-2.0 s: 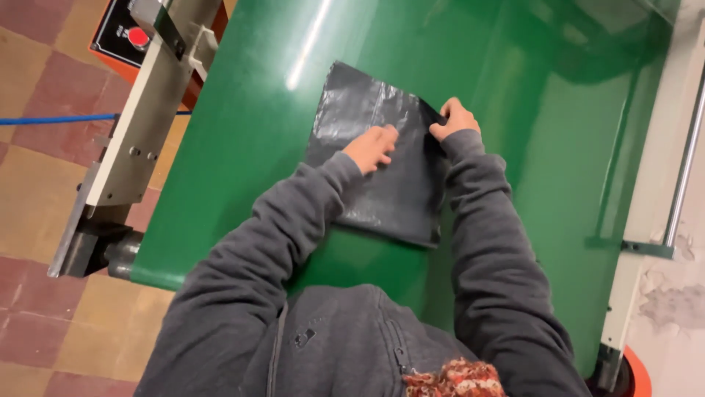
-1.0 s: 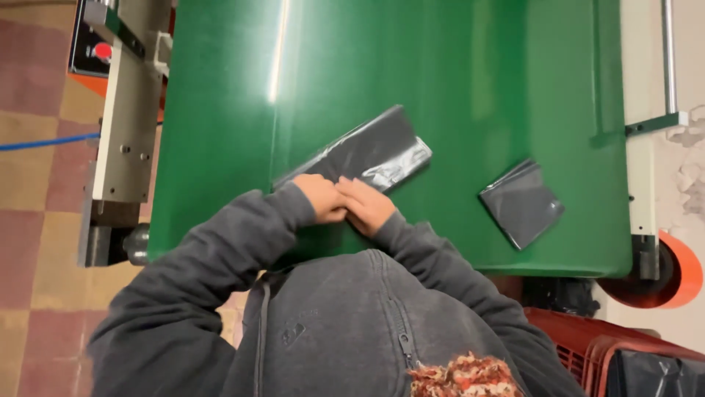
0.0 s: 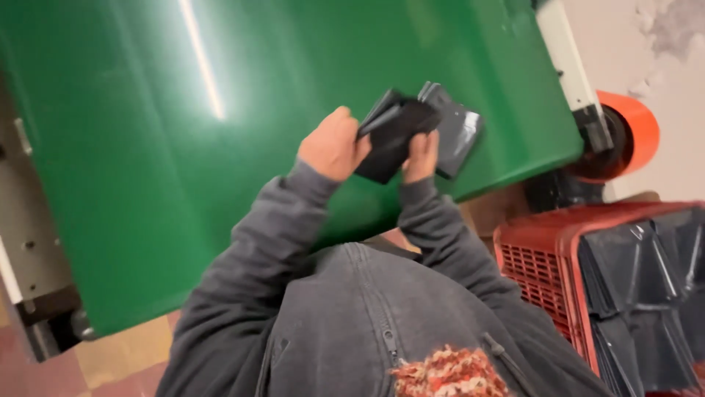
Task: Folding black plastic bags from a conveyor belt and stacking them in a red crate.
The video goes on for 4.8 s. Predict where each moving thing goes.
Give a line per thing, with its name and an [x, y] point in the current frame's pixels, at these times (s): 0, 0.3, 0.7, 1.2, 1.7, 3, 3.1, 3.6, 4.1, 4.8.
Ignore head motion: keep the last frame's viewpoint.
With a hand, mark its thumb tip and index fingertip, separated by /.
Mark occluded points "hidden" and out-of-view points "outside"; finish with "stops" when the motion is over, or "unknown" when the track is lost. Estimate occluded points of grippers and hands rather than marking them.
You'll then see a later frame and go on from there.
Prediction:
black plastic bag: [394, 135] [456, 120] [455, 132] [517, 176] outside hidden hidden hidden hidden hidden
folded black plastic bag: [455, 130] [450, 136] [443, 144] [485, 175] outside hidden hidden hidden hidden hidden
black plastic bag: hidden hidden hidden hidden hidden [424, 57] [424, 57] [444, 69] [421, 108] [398, 91]
left hand: [366, 138]/[351, 135] [432, 98]/[416, 100] [443, 120]/[427, 106] [514, 162]/[523, 146] [525, 195]/[536, 174] [423, 212]/[424, 169] [426, 212]/[426, 168] [435, 175]/[426, 158] [368, 152]/[363, 148] [320, 36]/[308, 37]
right hand: [419, 135]/[418, 125] [487, 117]/[506, 106] [480, 130]/[502, 111] [524, 163]/[546, 138] outside [496, 118]/[529, 107] [492, 117]/[524, 106] [523, 98]/[530, 86] [535, 143]/[531, 119] [431, 23]/outside

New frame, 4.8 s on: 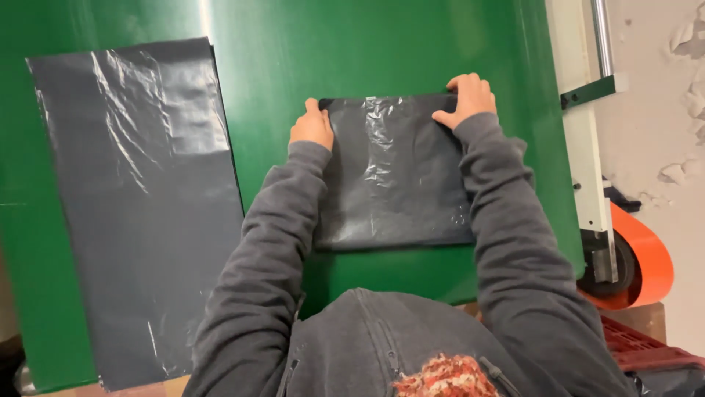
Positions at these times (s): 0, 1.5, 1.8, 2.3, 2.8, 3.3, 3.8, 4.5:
black plastic bag: [393, 171] [408, 191] [416, 196] [409, 203] [369, 248] stops
black plastic bag: [138, 210] [138, 210] [138, 210] [138, 210] [89, 266] [115, 307] [179, 188] [140, 215]
left hand: [325, 110]/[314, 108] [358, 230]/[355, 225] [389, 183]/[387, 198] [384, 193]/[364, 183] [176, 345]/[145, 306] [103, 376]/[96, 362] [90, 133]/[83, 127] [78, 172]/[148, 176]
right hand: [435, 114]/[451, 87] [387, 245]/[383, 216] [414, 238]/[413, 241] [424, 235]/[424, 222] [237, 335]/[197, 303] [271, 325]/[275, 318] [221, 122]/[230, 110] [191, 173]/[181, 169]

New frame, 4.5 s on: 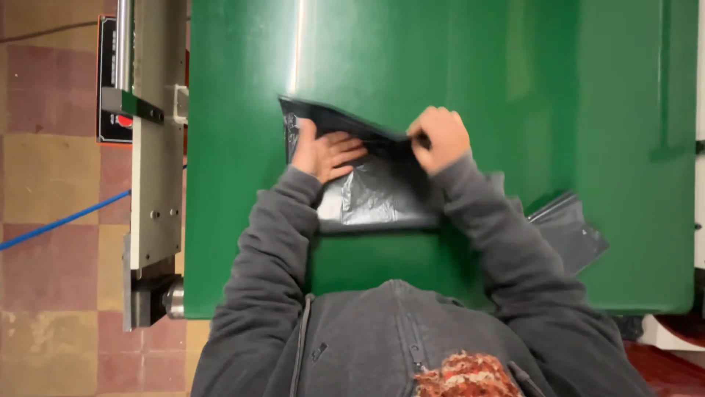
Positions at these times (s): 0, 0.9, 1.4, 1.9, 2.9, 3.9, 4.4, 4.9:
black plastic bag: [568, 232] [568, 232] [568, 232] [568, 232] [550, 268] hidden hidden hidden
black plastic bag: [369, 171] [376, 180] [363, 187] [375, 166] [522, 238] hidden hidden hidden
left hand: [305, 117]/[350, 133] [323, 224]/[320, 224] [351, 217]/[345, 220] [380, 169]/[366, 157] [538, 233]/[536, 219] [522, 309]/[527, 296] [483, 312]/[465, 312] [379, 262]/[376, 229]
right hand: [415, 140]/[413, 135] [362, 247]/[353, 222] [351, 244]/[339, 231] [389, 205]/[394, 198] [569, 256]/[621, 241] outside [560, 270]/[578, 257] [471, 225]/[472, 205]

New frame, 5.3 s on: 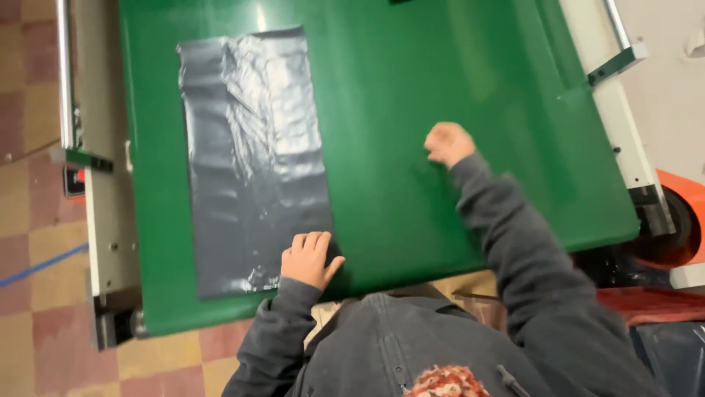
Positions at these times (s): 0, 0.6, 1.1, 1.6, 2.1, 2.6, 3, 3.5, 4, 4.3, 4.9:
black plastic bag: hidden outside outside [396, 87] [425, 167] [410, 149] [417, 141] [420, 167] [431, 172] [425, 169] [438, 192]
left hand: [341, 260]/[327, 232] [322, 230]/[315, 228] [360, 113]/[345, 80] [355, 178]/[350, 147] [364, 261]/[383, 247] [349, 110]/[335, 109] [418, 138]/[406, 111] [320, 139]/[360, 144] [383, 217]/[386, 194] [383, 217]/[385, 211] [410, 188]/[398, 183]
right hand: [428, 140]/[434, 128] outside [411, 1]/outside [465, 171]/[473, 158] [534, 245]/[537, 210] [475, 77]/[485, 77] [461, 89]/[467, 69] [489, 187]/[483, 183] [447, 209]/[439, 185] [400, 225]/[398, 192] [457, 212]/[447, 203]

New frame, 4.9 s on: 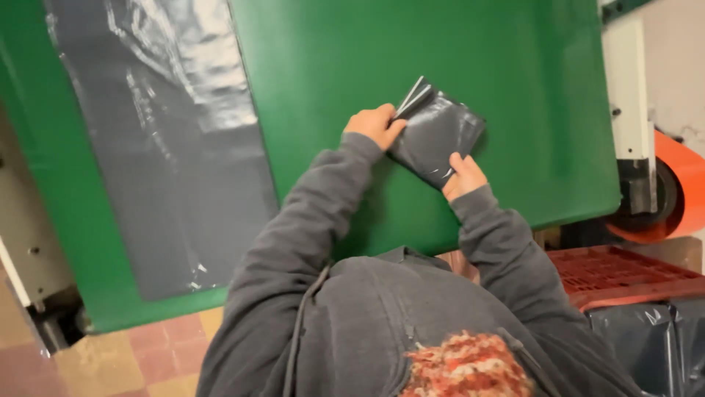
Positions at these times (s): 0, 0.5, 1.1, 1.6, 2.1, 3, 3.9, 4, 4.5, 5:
black plastic bag: [165, 132] [165, 132] [203, 159] [227, 179] [271, 161] [271, 190] [236, 214] [221, 219] [187, 188] [202, 161]
black plastic bag: [435, 132] [411, 145] [411, 145] [411, 145] [411, 145] [411, 145] [410, 204] [414, 223] [398, 192] [419, 112]
left hand: [405, 127]/[393, 124] [284, 270]/[260, 217] [255, 245]/[244, 231] [222, 278]/[212, 254] [180, 144]/[172, 145] [148, 169]/[215, 157] [163, 202]/[157, 187] [148, 209]/[143, 193] [96, 192]/[85, 177] [129, 161]/[101, 151]
right hand: [453, 156]/[443, 147] [319, 250]/[305, 206] [271, 248]/[250, 219] [295, 235]/[283, 225] [315, 117]/[313, 105] [294, 159]/[285, 154] [427, 199]/[458, 183] [430, 213]/[455, 197] [430, 192]/[433, 180] [457, 120]/[458, 110]

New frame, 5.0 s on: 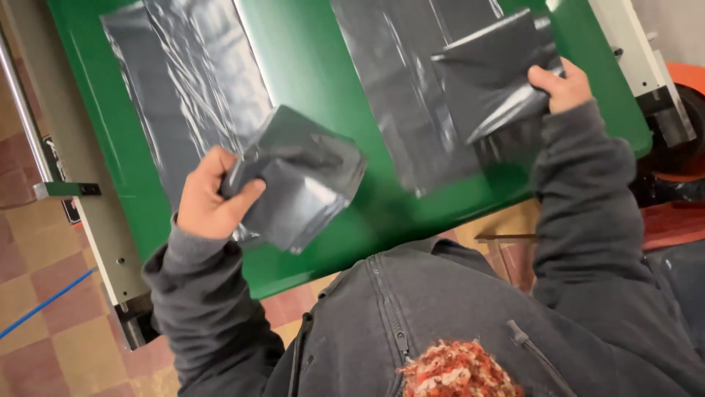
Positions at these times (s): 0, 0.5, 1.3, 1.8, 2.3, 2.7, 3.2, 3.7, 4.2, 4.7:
black plastic bag: [297, 176] [364, 136] [383, 139] [383, 162] [382, 167] [382, 169] [380, 168] [390, 142] [391, 147] [382, 112]
black plastic bag: [496, 75] [512, 99] [519, 104] stops
black plastic bag: [193, 94] [193, 94] [193, 94] [193, 94] [193, 94] [193, 94] [193, 94] [193, 94] [193, 94] [248, 156]
left hand: [259, 186]/[236, 183] [335, 163]/[321, 141] [412, 169]/[396, 136] [417, 226]/[405, 225] [428, 235]/[415, 232] [423, 235]/[415, 234] [422, 241]/[417, 237] [362, 161]/[374, 161] [363, 194]/[339, 185] [353, 254]/[324, 217]
right hand: [531, 74]/[527, 64] [530, 111]/[559, 88] [431, 185]/[419, 174] [417, 172]/[406, 167] [412, 178]/[393, 172] [415, 182]/[402, 178] [419, 192]/[394, 185] [427, 160]/[419, 156] [417, 165]/[418, 140] [376, 201]/[352, 174]

